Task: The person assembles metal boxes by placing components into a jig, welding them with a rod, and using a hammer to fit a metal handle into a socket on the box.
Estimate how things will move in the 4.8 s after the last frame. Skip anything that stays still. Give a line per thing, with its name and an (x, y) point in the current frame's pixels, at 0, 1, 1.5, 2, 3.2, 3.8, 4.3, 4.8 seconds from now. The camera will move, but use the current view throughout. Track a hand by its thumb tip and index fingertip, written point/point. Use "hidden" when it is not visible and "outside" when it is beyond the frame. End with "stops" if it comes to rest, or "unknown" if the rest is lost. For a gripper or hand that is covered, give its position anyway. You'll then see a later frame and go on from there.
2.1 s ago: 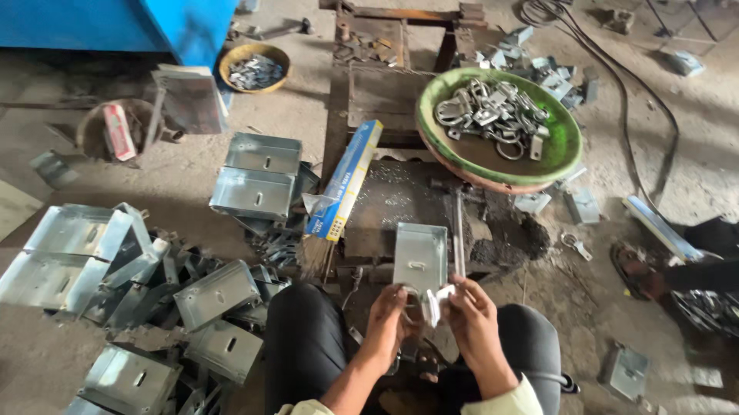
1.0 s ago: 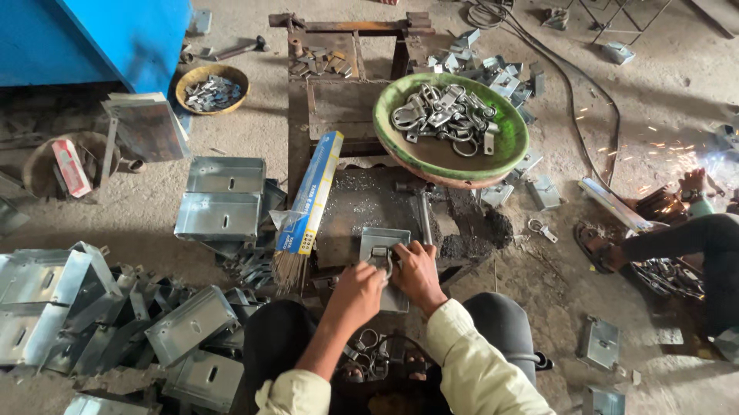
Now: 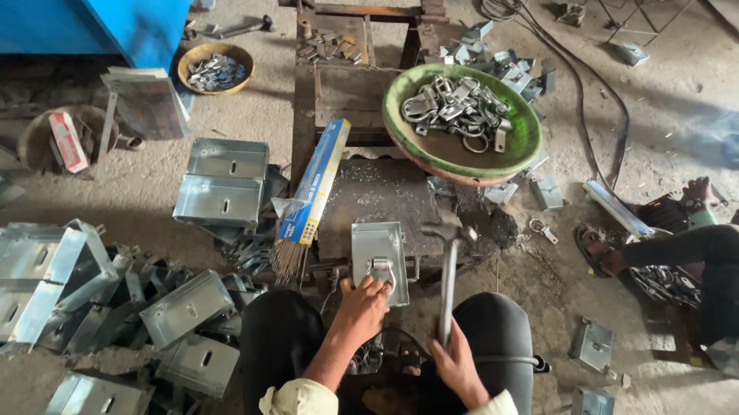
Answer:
galvanized metal box with slot: (380, 263) (365, 271) (365, 273) (369, 271) (358, 211) stops
steel-handled hammer: (448, 277) (442, 265) (406, 287) (407, 277) (417, 245) (401, 247) (434, 231) (430, 239)
left hand: (385, 307)/(387, 288) (390, 301)/(395, 289) (392, 310)/(391, 291) (397, 311)/(389, 287) (369, 170)/(358, 192) (369, 170)/(359, 193) (379, 178)/(354, 195) (354, 225)/(362, 230)
right hand: (430, 332)/(433, 312) (456, 307)/(450, 305) (429, 315)/(431, 304) (421, 297)/(427, 281) (422, 288)/(432, 254) (409, 275)/(414, 248) (421, 248)/(429, 233) (544, 308)/(540, 312)

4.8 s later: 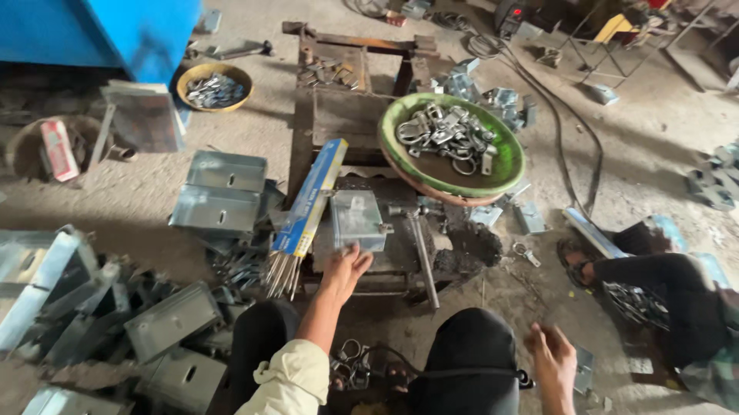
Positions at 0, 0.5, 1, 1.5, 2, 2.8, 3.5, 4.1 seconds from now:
red and black electrode holder with welding rod: hidden hidden (610, 354) (530, 300) (492, 330) (457, 328) stops
left hand: (351, 236)/(358, 242) (361, 228)/(361, 214) (353, 217)/(357, 212) (353, 219)/(360, 214) (360, 220)/(360, 215) (361, 216)/(362, 214) (358, 217)/(362, 214) (355, 219)/(359, 214)
right hand: (533, 324)/(528, 327) (517, 352)/(503, 361) (585, 364)/(600, 347) (494, 312)/(540, 297) (457, 345)/(497, 329) (426, 342)/(457, 321) stops

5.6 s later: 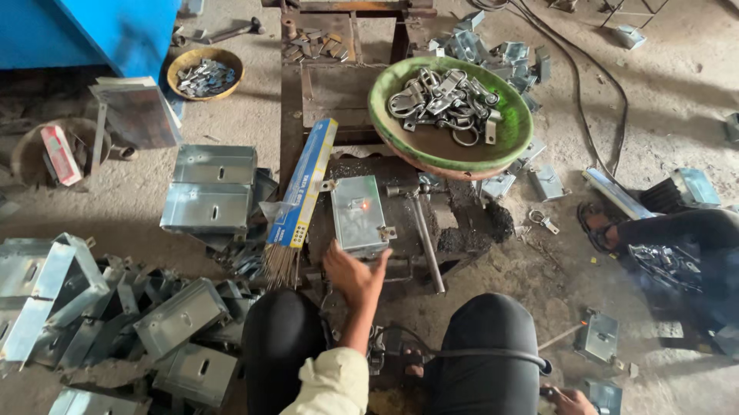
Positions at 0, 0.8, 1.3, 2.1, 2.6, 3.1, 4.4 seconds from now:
galvanized metal box with slot: (358, 214) (373, 261) (380, 274) (377, 231) (364, 220) stops
metal ring handle with tab: (357, 206) (377, 247) (380, 261) (383, 220) (368, 215) stops
red and black electrode holder with welding rod: (554, 397) hidden hidden hidden (549, 332) (512, 294) (476, 310)
left hand: (388, 245)/(332, 236) (331, 284)/(374, 283) (338, 300)/(386, 305) (352, 262)/(334, 206) (335, 251)/(319, 194) (393, 391)/(398, 369) (385, 387)/(387, 367)
right hand: (540, 365)/(533, 367) (419, 324)/(429, 300) (396, 258)/(422, 210) (557, 346)/(530, 372) (546, 333)/(544, 322) (469, 320)/(526, 303) (440, 334)/(493, 308)

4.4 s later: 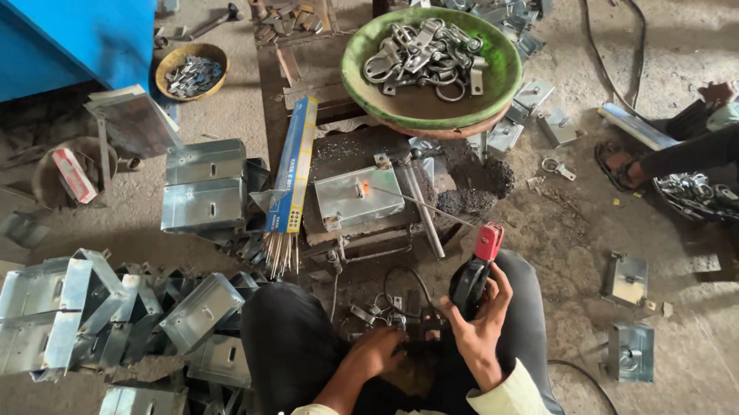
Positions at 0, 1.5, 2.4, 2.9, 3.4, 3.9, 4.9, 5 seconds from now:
red and black electrode holder with welding rod: (477, 269) (486, 263) (361, 327) (302, 311) (296, 302) (287, 292) stops
left hand: (403, 356)/(404, 336) (402, 356)/(405, 338) (407, 319)/(403, 303) (417, 329)/(414, 313) (415, 333)/(414, 317) (414, 337)/(414, 320) stops
right hand: (443, 298)/(494, 265) (456, 296)/(495, 257) (366, 371)/(376, 328) (330, 350)/(310, 317) (336, 344)/(308, 307) (324, 335)/(301, 292) stops

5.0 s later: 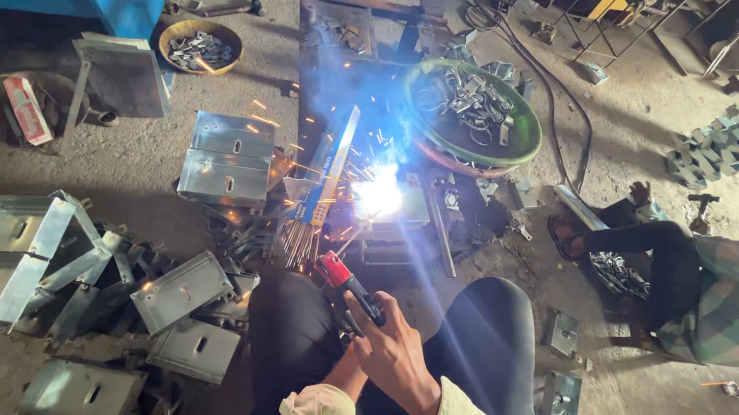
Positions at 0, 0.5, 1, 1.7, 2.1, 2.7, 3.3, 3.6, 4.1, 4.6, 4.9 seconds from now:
galvanized metal box with slot: (390, 204) (390, 204) (382, 217) (446, 234) (473, 286) (507, 38) hidden hidden hidden hidden hidden
metal ring handle with tab: (388, 210) (388, 210) (388, 210) (438, 247) hidden hidden hidden hidden hidden hidden hidden
red and black electrode holder with welding rod: (350, 288) (549, 288) (528, 363) (557, 339) hidden hidden hidden hidden hidden hidden hidden
galvanized metal box with slot: (182, 293) (182, 293) (182, 293) (182, 293) (182, 293) (182, 293) (182, 293) (182, 293) (196, 271) (382, 217) (406, 235)
left hand: (388, 363)/(390, 347) (373, 295)/(371, 268) (354, 249)/(337, 191) (407, 269)/(410, 278) (448, 371)/(450, 358) (353, 345)/(350, 323) (180, 376)/(168, 367) (199, 342)/(200, 336) (159, 285)/(150, 271) (372, 245)/(378, 228) (383, 256)/(394, 242)
right hand: (357, 339)/(350, 295) (525, 331)/(555, 300) (531, 349)/(512, 353) (439, 306)/(444, 283) (471, 290)/(469, 282) (520, 132)/(510, 137) (377, 326)/(371, 323) (376, 324)/(370, 319) (386, 317)/(380, 310) (419, 300)/(412, 294) (470, 240)/(465, 237)

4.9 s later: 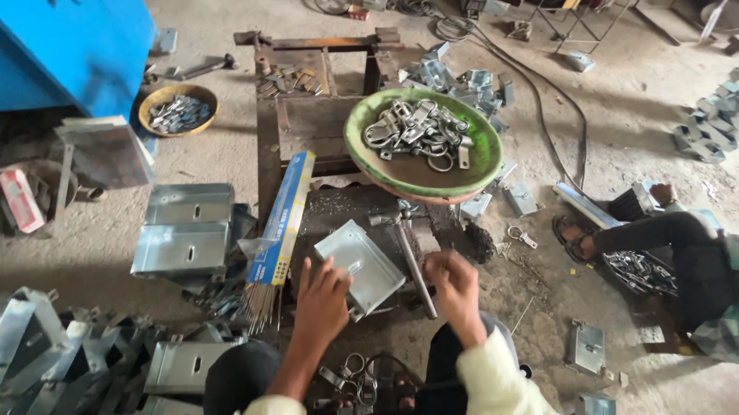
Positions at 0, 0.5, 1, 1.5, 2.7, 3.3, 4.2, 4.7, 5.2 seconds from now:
steel-handled hammer: (411, 262) (411, 262) (411, 262) (411, 262) (411, 262) (406, 250) (411, 246) (433, 275) (473, 369)
galvanized metal box with slot: (360, 267) (359, 278) (358, 288) (350, 303) stops
metal ring handle with tab: hidden hidden (383, 150) (372, 358) (355, 300) (363, 296) (362, 296) (365, 301) (369, 299)
left hand: (343, 292)/(351, 275) (359, 328)/(358, 316) (364, 339)/(356, 336) (366, 367)/(358, 345) (367, 334)/(367, 315) (368, 336)/(373, 302) (365, 338)/(371, 302) (368, 341)/(374, 307) (372, 338)/(377, 307)
right hand: (427, 261)/(423, 259) (375, 155)/(371, 138) (385, 151)/(386, 142) (380, 336)/(377, 334) (380, 286)/(376, 275) (412, 283)/(422, 262) (413, 278)/(425, 263) (427, 331)/(441, 304) (431, 377)/(437, 345)

